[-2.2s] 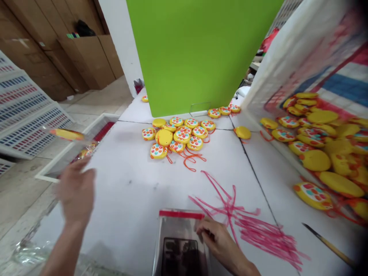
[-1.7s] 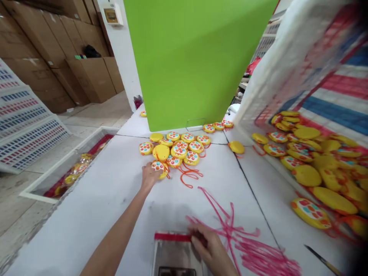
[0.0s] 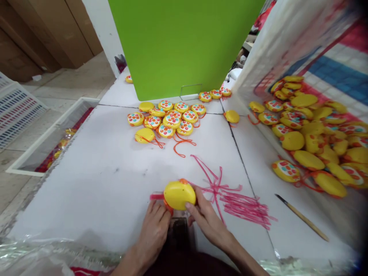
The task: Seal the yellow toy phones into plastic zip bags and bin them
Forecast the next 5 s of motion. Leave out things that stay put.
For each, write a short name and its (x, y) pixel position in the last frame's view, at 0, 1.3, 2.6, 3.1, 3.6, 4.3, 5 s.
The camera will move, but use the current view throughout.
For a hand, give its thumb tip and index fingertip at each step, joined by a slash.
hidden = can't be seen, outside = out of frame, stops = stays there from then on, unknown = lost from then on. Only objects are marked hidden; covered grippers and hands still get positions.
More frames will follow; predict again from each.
yellow toy phone: (179, 195) (170, 238) (175, 234) (175, 236) (10, 124) hidden hidden
clear plastic bag: (177, 227) (156, 251) (172, 245) (168, 246) outside hidden hidden
yellow toy phone: (145, 136) (145, 136) (145, 136) (145, 136) (145, 136) (161, 164) (179, 196)
left hand: (169, 214)/(175, 214) (163, 208)/(172, 206) (154, 210)/(153, 211) (155, 219)/(148, 222) (107, 155)/(104, 150) (158, 171)/(155, 161) (169, 210)/(170, 200)
right hand: (187, 202)/(184, 186) (165, 207)/(158, 205) (188, 204)/(186, 205) (195, 207)/(188, 216) (193, 209)/(188, 214) (183, 188)/(184, 172) (183, 202)/(181, 191)

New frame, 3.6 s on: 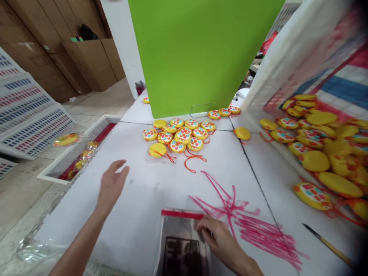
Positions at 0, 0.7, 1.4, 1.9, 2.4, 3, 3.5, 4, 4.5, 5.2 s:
yellow toy phone: (158, 150) (172, 178) (191, 212) (190, 222) (193, 209) (204, 225) (204, 225) (189, 225) (186, 257) (184, 259)
clear plastic bag: (182, 245) (182, 245) (182, 245) (182, 245) (182, 245) (182, 245) (188, 246) (178, 244) (179, 249) (178, 254)
left hand: (126, 166)/(123, 162) (170, 185)/(167, 175) (179, 229)/(181, 218) (180, 229)/(187, 218) (181, 235)/(187, 228) (181, 233)/(186, 235) (184, 232)/(191, 229) (164, 225)/(164, 218) (175, 220)/(177, 228) (176, 226)/(185, 226)
right hand: (205, 230)/(199, 235) (194, 204)/(194, 187) (195, 220)/(192, 207) (189, 232)/(187, 219) (202, 209)/(201, 202) (214, 225)/(207, 215) (216, 227)/(204, 214) (199, 230)/(191, 215) (193, 237)/(198, 246) (178, 225)/(176, 225)

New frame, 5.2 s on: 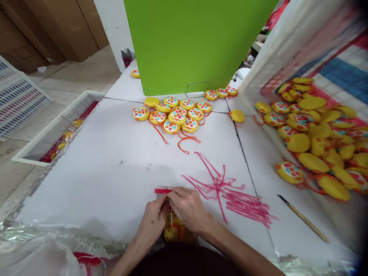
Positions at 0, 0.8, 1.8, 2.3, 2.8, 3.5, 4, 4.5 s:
yellow toy phone: (177, 229) (178, 226) (159, 215) (46, 123) hidden hidden hidden hidden
clear plastic bag: (172, 228) (174, 225) (156, 214) (45, 123) hidden hidden hidden hidden
yellow toy phone: (189, 126) (189, 126) (189, 126) (189, 124) (185, 137) (174, 188) (175, 190) (186, 183)
left hand: (169, 202)/(177, 202) (164, 202)/(163, 205) (137, 198)/(129, 203) (166, 203)/(170, 196) (171, 183)/(168, 172) (166, 195)/(172, 181) (167, 196)/(169, 185) (175, 207)/(179, 205)
right hand: (171, 201)/(169, 202) (203, 210)/(204, 213) (203, 203)/(194, 207) (191, 134)/(192, 123) (185, 142)/(183, 132) (175, 194)/(173, 183) (177, 194)/(173, 185) (193, 186)/(190, 178)

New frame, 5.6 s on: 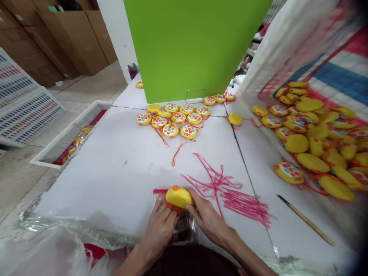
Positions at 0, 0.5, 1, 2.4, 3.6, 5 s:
yellow toy phone: (179, 198) (181, 202) (180, 230) (182, 225) (180, 218) hidden
clear plastic bag: (177, 221) (175, 220) (175, 231) (178, 223) (176, 212) hidden
left hand: (175, 214)/(179, 215) (166, 192)/(169, 196) (170, 195)/(175, 194) (165, 199)/(164, 201) (163, 199)/(161, 202) unknown
right hand: (188, 204)/(182, 189) (189, 200)/(180, 190) (176, 196)/(173, 197) (195, 195)/(194, 195) (188, 199)/(190, 199) (217, 172)/(211, 165)

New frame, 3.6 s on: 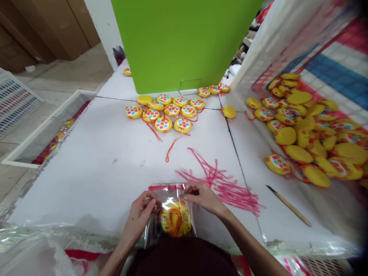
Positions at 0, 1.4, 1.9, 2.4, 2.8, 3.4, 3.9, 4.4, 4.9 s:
yellow toy phone: (183, 125) (183, 125) (183, 125) (189, 126) (194, 148) (202, 167) (205, 165) (199, 168) (200, 166)
right hand: (183, 196)/(185, 196) (212, 168)/(206, 161) (220, 168)/(213, 162) unknown

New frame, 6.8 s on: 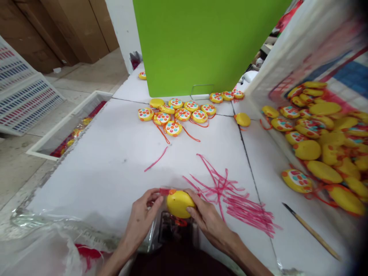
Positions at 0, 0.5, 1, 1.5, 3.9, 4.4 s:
yellow toy phone: (181, 204) (184, 229) (183, 230) (183, 225) hidden hidden
yellow toy phone: (174, 128) (174, 128) (174, 128) (174, 128) (180, 146) (179, 167)
left hand: (160, 197)/(162, 194) (169, 196)/(172, 198) (171, 201)/(178, 202) (163, 199)/(165, 203) unknown
right hand: (189, 207)/(181, 191) (184, 203)/(184, 207) (173, 201)/(170, 201) (245, 188)/(245, 192) (189, 155)/(177, 143) (190, 176)/(177, 161)

